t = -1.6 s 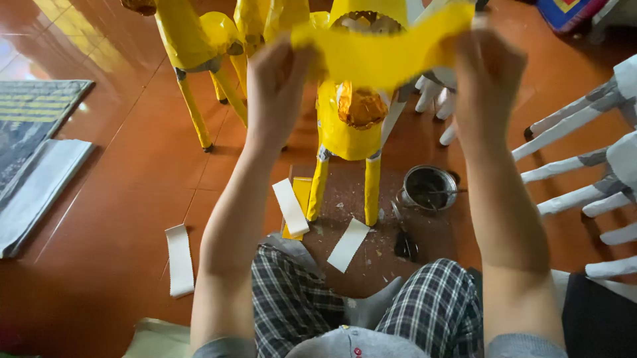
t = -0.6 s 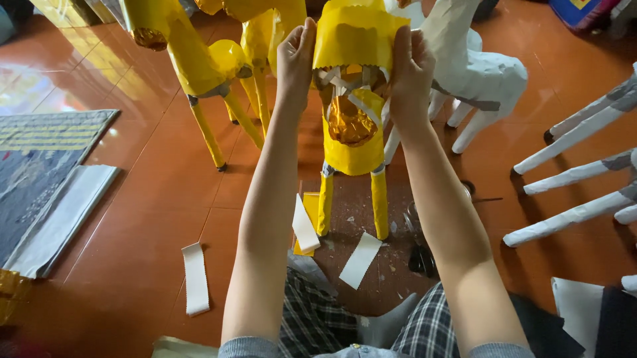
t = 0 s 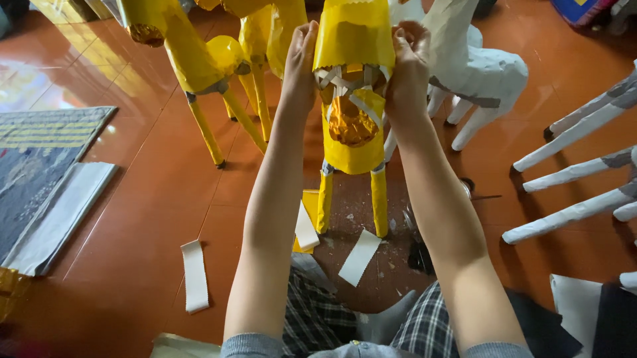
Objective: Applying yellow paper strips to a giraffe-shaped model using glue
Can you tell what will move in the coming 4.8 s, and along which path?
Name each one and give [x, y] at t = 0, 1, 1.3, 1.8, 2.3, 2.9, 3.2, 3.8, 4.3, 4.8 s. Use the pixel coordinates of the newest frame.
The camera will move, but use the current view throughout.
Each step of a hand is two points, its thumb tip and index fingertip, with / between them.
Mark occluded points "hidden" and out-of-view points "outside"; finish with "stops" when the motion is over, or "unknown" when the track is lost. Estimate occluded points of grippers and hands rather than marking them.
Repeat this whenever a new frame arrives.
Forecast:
yellow paper strip with white back: [306, 226] [306, 226] [306, 226] [306, 226] [296, 226] [289, 222] [332, 238] [356, 262] [355, 262] [349, 253]
thin glue stick applicator: hidden hidden hidden hidden hidden [426, 217] [423, 214] [366, 251] [356, 261] [360, 300]
right hand: [398, 36]/[400, 26] [432, 151]/[423, 138] [417, 218]/[424, 209] [433, 219]/[440, 218] [431, 239]/[434, 230] [437, 243]/[430, 239] [433, 244]/[423, 237] [386, 277]/[380, 267] [376, 287]/[368, 273] [377, 324]/[372, 316]

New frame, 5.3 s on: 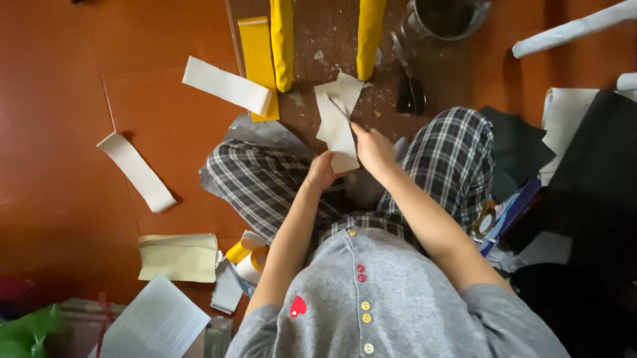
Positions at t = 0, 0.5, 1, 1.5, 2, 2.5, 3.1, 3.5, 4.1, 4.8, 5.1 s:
yellow paper strip with white back: [336, 126] [337, 126] [336, 127] [343, 139] [350, 96] [406, 2] outside outside outside outside hidden
thin glue stick applicator: [341, 110] [353, 107] [358, 109] [435, 55] hidden hidden hidden hidden hidden hidden hidden
left hand: [335, 150]/[334, 151] [336, 150]/[336, 151] [337, 149]/[336, 148] [341, 141]/[346, 137] [336, 95]/[351, 109] [282, 60]/[273, 36] unknown
right hand: [360, 140]/[351, 126] [372, 139]/[365, 122] [383, 141]/[373, 123] [441, 100]/[445, 86] [372, 108]/[365, 109] outside unknown

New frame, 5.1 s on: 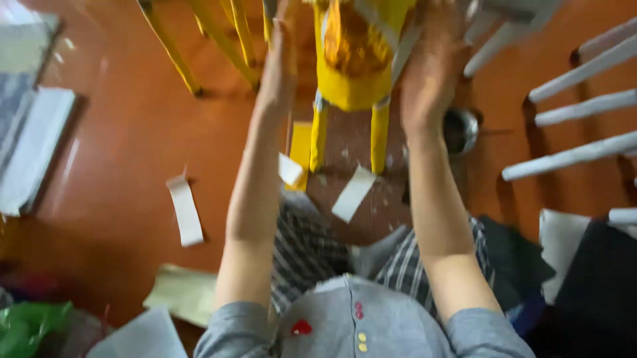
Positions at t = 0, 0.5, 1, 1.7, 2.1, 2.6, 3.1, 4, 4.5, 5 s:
yellow paper strip with white back: [289, 169] [289, 169] [274, 158] [317, 185] [347, 167] [343, 185] [342, 185] [351, 197] stops
thin glue stick applicator: hidden hidden hidden [416, 158] [406, 169] [348, 175] [357, 222] [359, 192] [356, 175] [359, 174]
left hand: [276, 24]/outside [333, 199]/[331, 194] [296, 174]/[276, 181] [329, 200]/[322, 189] [347, 180]/[345, 157] [344, 201]/[340, 196] [342, 207]/[346, 208] [348, 215]/[348, 218] stops
right hand: [469, 50]/outside [391, 200]/[386, 196] [438, 161]/[438, 154] [429, 172]/[421, 170] [416, 199]/[411, 197] [369, 191]/[358, 184] [378, 241]/[373, 236] [375, 215]/[367, 205] [371, 199]/[363, 188] [372, 194]/[365, 185]

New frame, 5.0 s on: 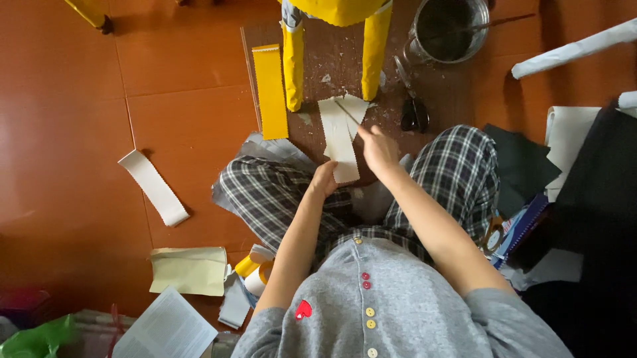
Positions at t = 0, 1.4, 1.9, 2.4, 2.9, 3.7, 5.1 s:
yellow paper strip with white back: [338, 139] [344, 134] [346, 130] outside outside outside outside
left hand: [339, 161]/[340, 162] [332, 135]/[335, 137] [346, 133]/[321, 94] outside outside outside outside
right hand: [367, 137]/[357, 127] [442, 74]/[436, 60] [379, 120]/[376, 119] unknown

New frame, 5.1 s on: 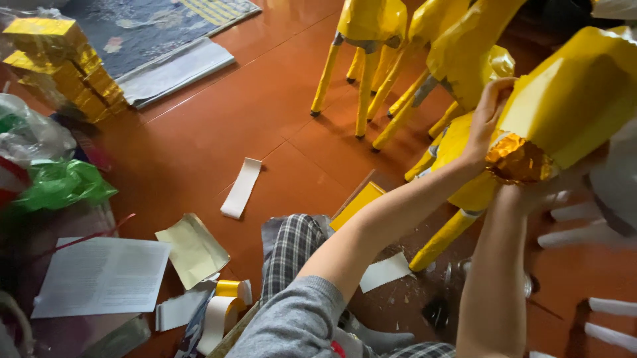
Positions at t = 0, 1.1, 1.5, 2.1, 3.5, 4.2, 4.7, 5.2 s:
yellow paper strip with zigzag edges: [357, 206] [357, 206] [357, 206] [363, 205] [360, 266] [377, 277] [371, 273] [375, 276]
bundle of white paper strips: [241, 188] [241, 188] [241, 188] [241, 188] [241, 188] [249, 176] [244, 175] [221, 200]
left hand: [513, 96]/[518, 80] [528, 90]/[531, 103] [398, 146]/[402, 146] [343, 213]/[341, 208] [354, 253]/[352, 246] [258, 195]/[253, 184] [242, 198]/[238, 196] [216, 207]/[221, 204]
right hand: [592, 153]/[593, 128] [592, 170]/[600, 146] unknown

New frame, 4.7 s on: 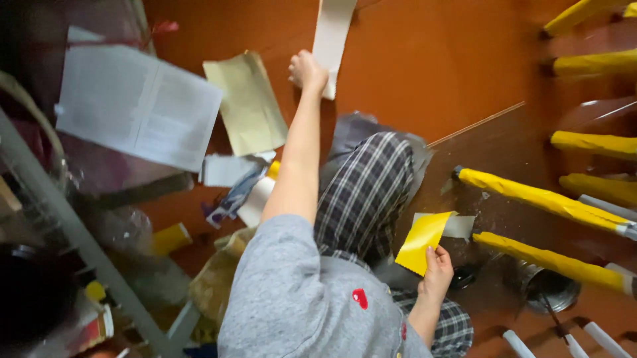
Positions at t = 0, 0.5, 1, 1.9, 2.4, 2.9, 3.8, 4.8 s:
yellow paper strip with zigzag edges: [423, 242] [425, 244] [413, 247] [413, 252] [415, 250] [415, 252] [423, 262] [434, 220]
bundle of white paper strips: [332, 40] [299, 101] [244, 225] [224, 259] [224, 259] hidden hidden hidden
curled gold and white paper sheet: [263, 189] [263, 189] [263, 189] [278, 182] [292, 206] [246, 187] [241, 154] [241, 154]
left hand: [312, 66]/[308, 58] [282, 86]/[288, 82] [232, 222]/[234, 189] [278, 201]/[292, 193] [286, 208]/[293, 214] [244, 187]/[242, 182] [339, 188]/[349, 183] [435, 218]/[437, 213]
right hand: [431, 247]/[434, 246] [430, 252]/[434, 250] [417, 255]/[421, 254] [416, 262]/[421, 260] [419, 262]/[422, 258] [419, 261]/[422, 257] [434, 268]/[441, 263] [523, 316]/[529, 307]

